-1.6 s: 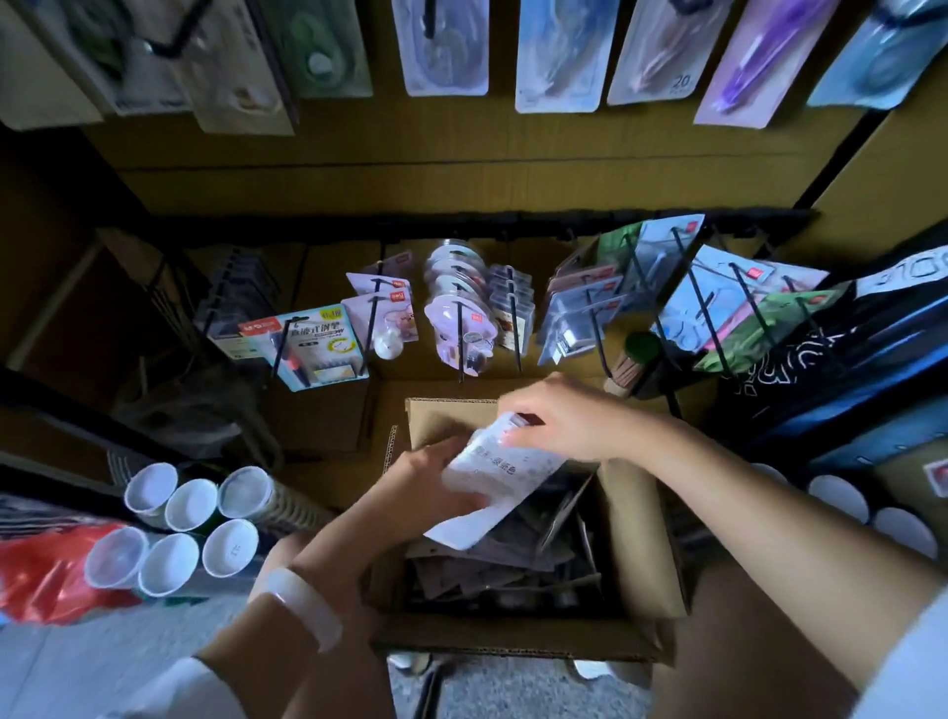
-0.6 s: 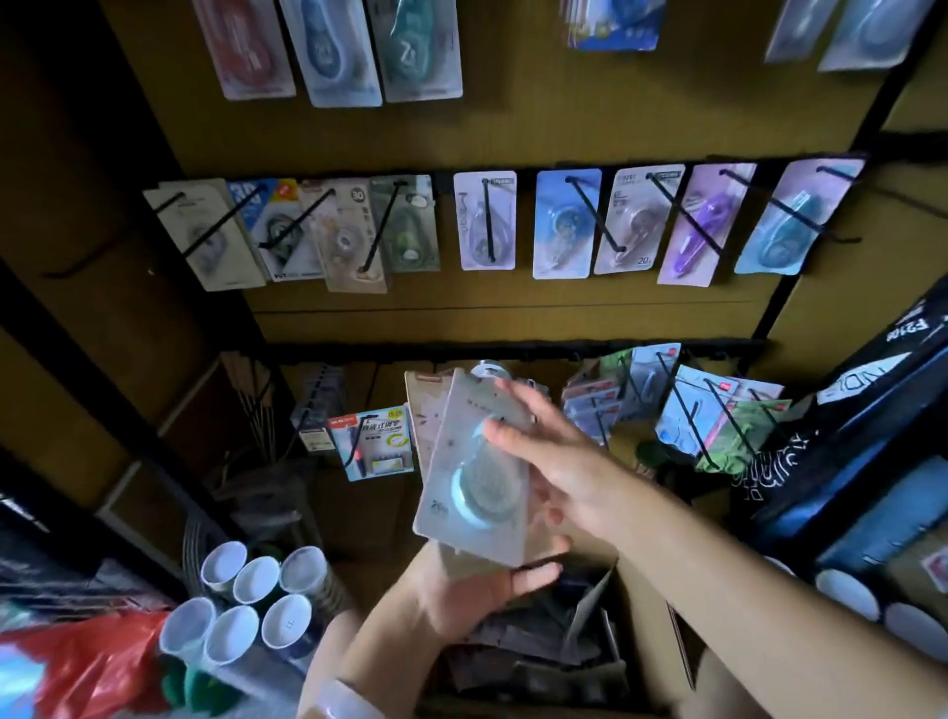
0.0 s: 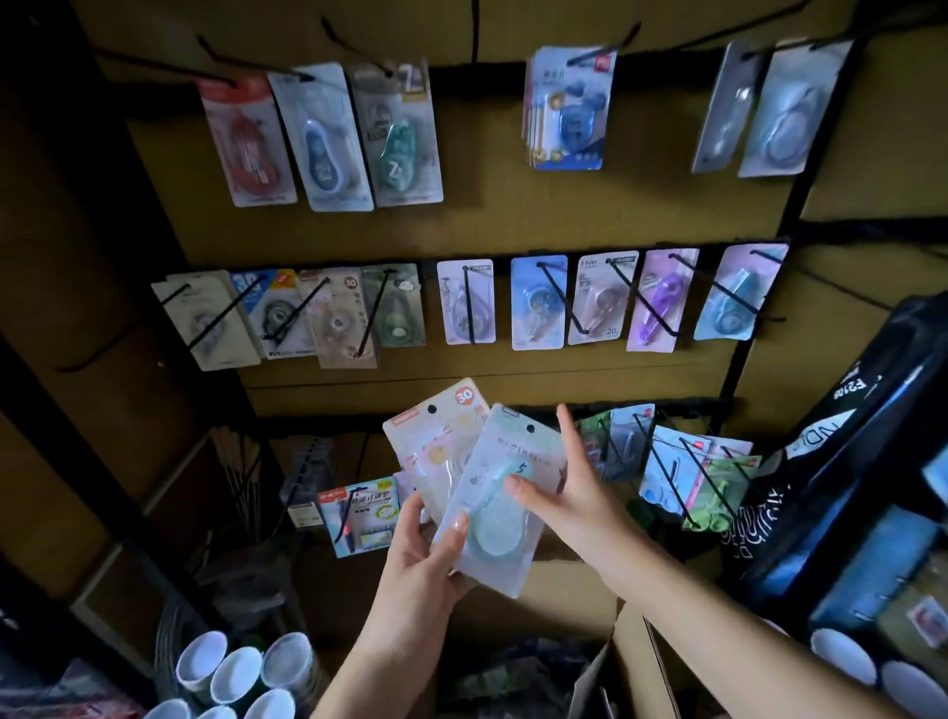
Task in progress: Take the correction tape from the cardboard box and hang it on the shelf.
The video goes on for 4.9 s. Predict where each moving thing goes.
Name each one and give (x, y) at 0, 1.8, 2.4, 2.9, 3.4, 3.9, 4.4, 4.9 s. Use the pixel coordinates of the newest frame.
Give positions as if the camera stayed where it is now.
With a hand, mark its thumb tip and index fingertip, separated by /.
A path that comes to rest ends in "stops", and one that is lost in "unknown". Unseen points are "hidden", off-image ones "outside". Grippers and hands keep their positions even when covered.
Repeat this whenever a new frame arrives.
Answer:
mint correction tape on white card: (501, 500) (498, 369) hidden hidden (446, 95) (487, 83) (479, 116) (475, 124)
beige cartoon correction tape pack: (438, 448) (375, 383) hidden hidden (340, 239) (343, 230) (361, 198) (353, 186)
left hand: (468, 514)/(467, 473) (416, 391)/(395, 372) unknown
right hand: (497, 474)/(556, 396) (516, 394)/(518, 353) unknown

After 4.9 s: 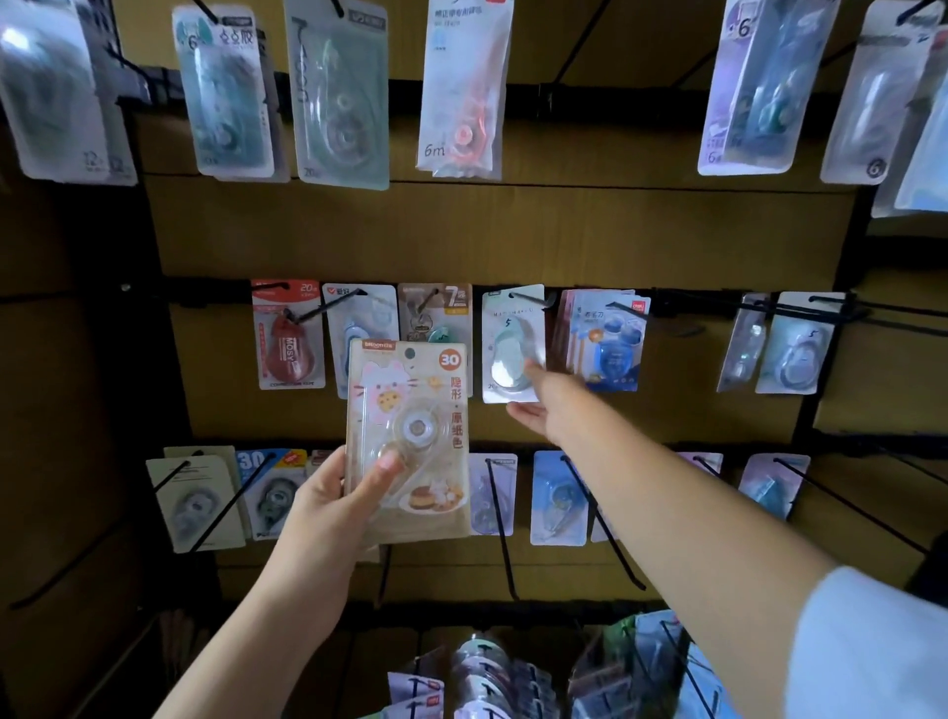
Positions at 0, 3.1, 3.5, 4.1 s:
mint correction tape on white card: (512, 344) (488, 359) stops
beige cartoon correction tape pack: (409, 440) hidden (282, 672) (300, 631)

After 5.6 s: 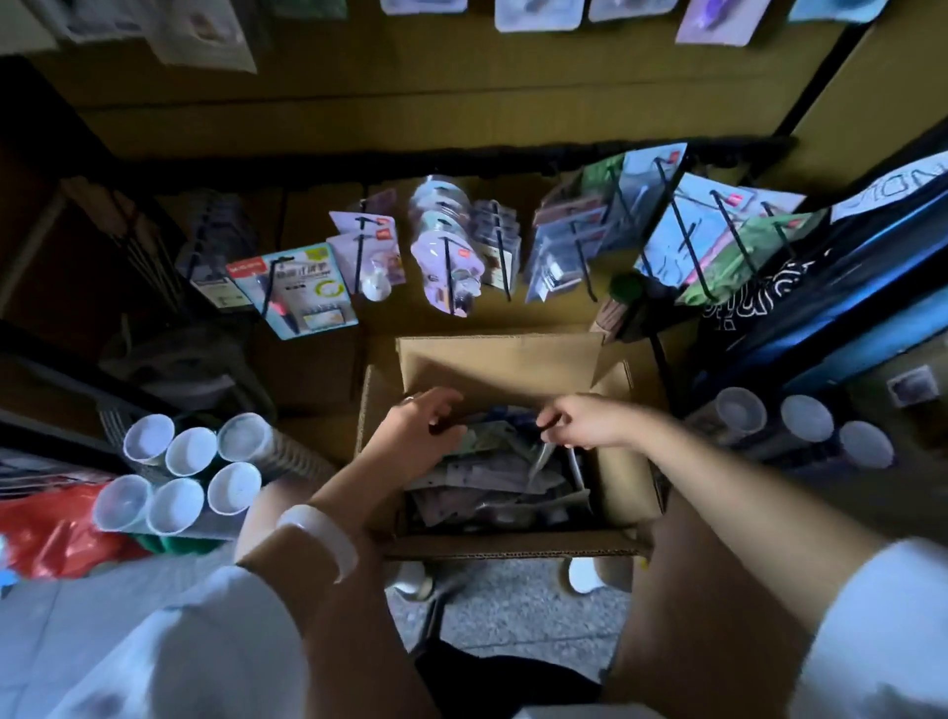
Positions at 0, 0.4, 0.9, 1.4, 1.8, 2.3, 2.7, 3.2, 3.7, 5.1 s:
lavender Moon correction tape pack: hidden hidden hidden (544, 450) (547, 452) (552, 450) (561, 434) (539, 416) (518, 400) (538, 407)
left hand: (462, 429)/(461, 396) (469, 493)/(457, 464) (454, 495)/(466, 451) (457, 537)/(464, 486) (465, 479)/(470, 455) (470, 506)/(479, 470) (469, 454)/(478, 431) (439, 459)/(458, 452) (480, 452)/(458, 430) (480, 463)/(484, 418)
right hand: (540, 435)/(536, 427) (516, 526)/(490, 486) (520, 424)/(497, 429) (554, 414)/(530, 414) (567, 425)/(546, 424) (578, 423)/(556, 421) (572, 393)/(551, 391) (536, 442)/(525, 423) (523, 423)/(524, 406) (542, 431)/(535, 414)

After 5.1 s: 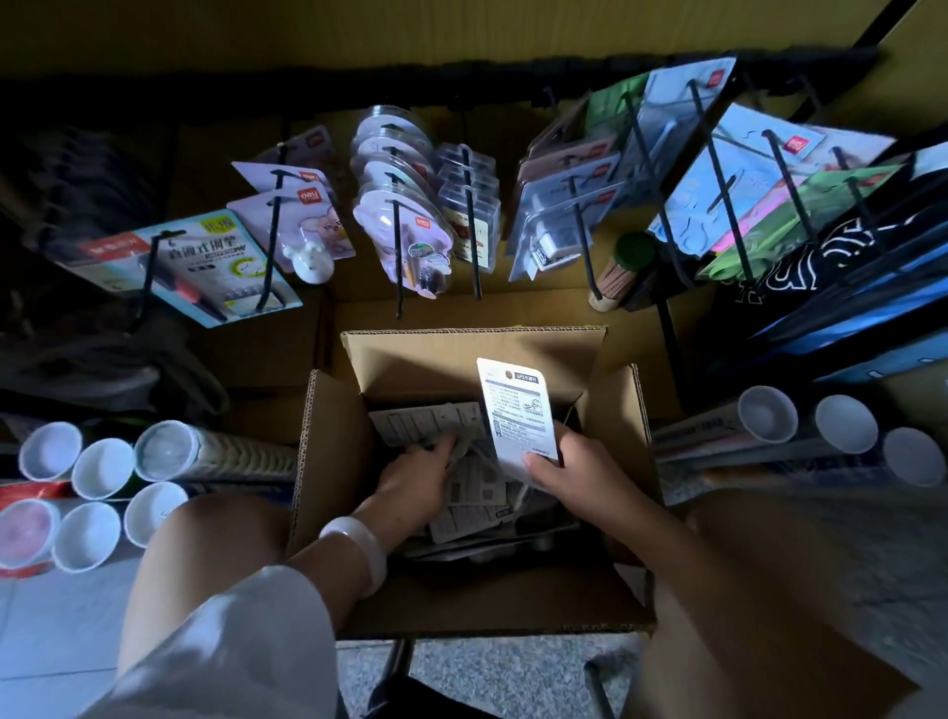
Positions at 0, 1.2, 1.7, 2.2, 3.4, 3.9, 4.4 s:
pink Moon correction tape pack: hidden hidden (43, 443) (162, 378) hidden hidden hidden
orange correction tape pack: hidden outside outside (355, 591) outside outside hidden

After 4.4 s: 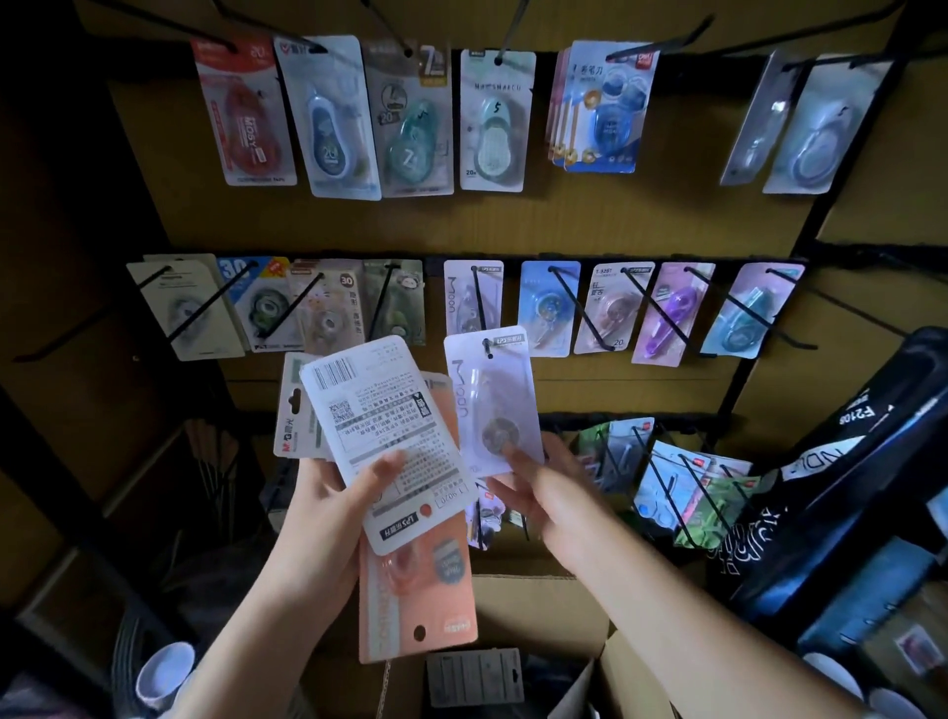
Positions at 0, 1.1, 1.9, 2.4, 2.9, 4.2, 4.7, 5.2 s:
lavender Moon correction tape pack: (495, 400) (477, 309) (477, 309) (477, 309) (477, 309) (477, 309) (477, 309) hidden
pink Moon correction tape pack: (388, 443) (432, 480) (486, 473) (513, 424) (487, 524) (526, 432) (505, 416) (480, 324)
green correction tape pack: (298, 408) (359, 452) (409, 471) (407, 487) (391, 494) (387, 466) (354, 478) (351, 454)
orange correction tape pack: (416, 563) (453, 582) (498, 591) (487, 587) (475, 626) (467, 536) (434, 541) (418, 521)
left hand: (402, 465)/(398, 414) (443, 497)/(432, 466) (470, 517)/(493, 482) (469, 539)/(465, 503) (456, 522)/(458, 497) (448, 491)/(435, 469) (417, 495)/(413, 476) unknown
right hand: (499, 439)/(503, 429) (483, 441)/(481, 453) (510, 452)/(508, 472) (546, 422)/(539, 432) (530, 511)/(513, 494) (542, 421)/(537, 409) (519, 403)/(514, 400) (491, 320)/(502, 330)

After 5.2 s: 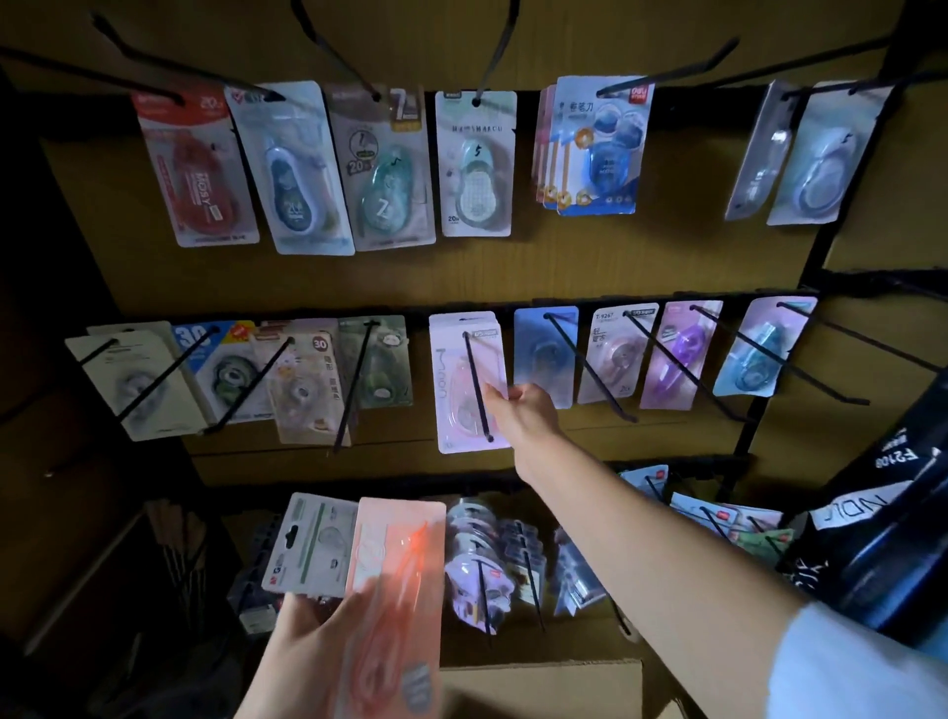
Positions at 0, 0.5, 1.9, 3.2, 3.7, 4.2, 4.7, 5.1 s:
pink Moon correction tape pack: (471, 384) (463, 363) stops
green correction tape pack: (321, 575) (318, 539) (537, 620) (341, 535) (349, 523) (370, 381) (368, 369) (368, 369)
orange correction tape pack: (410, 653) (392, 626) (540, 701) (223, 673) (253, 658) (282, 567) (307, 554) (386, 576)
right hand: (483, 380)/(496, 389) (500, 402)/(513, 407) (509, 701)/(505, 676) (365, 536)/(388, 540) (375, 532)/(380, 530) (380, 379)/(396, 391) (371, 473)/(370, 488) (412, 575)/(393, 568)

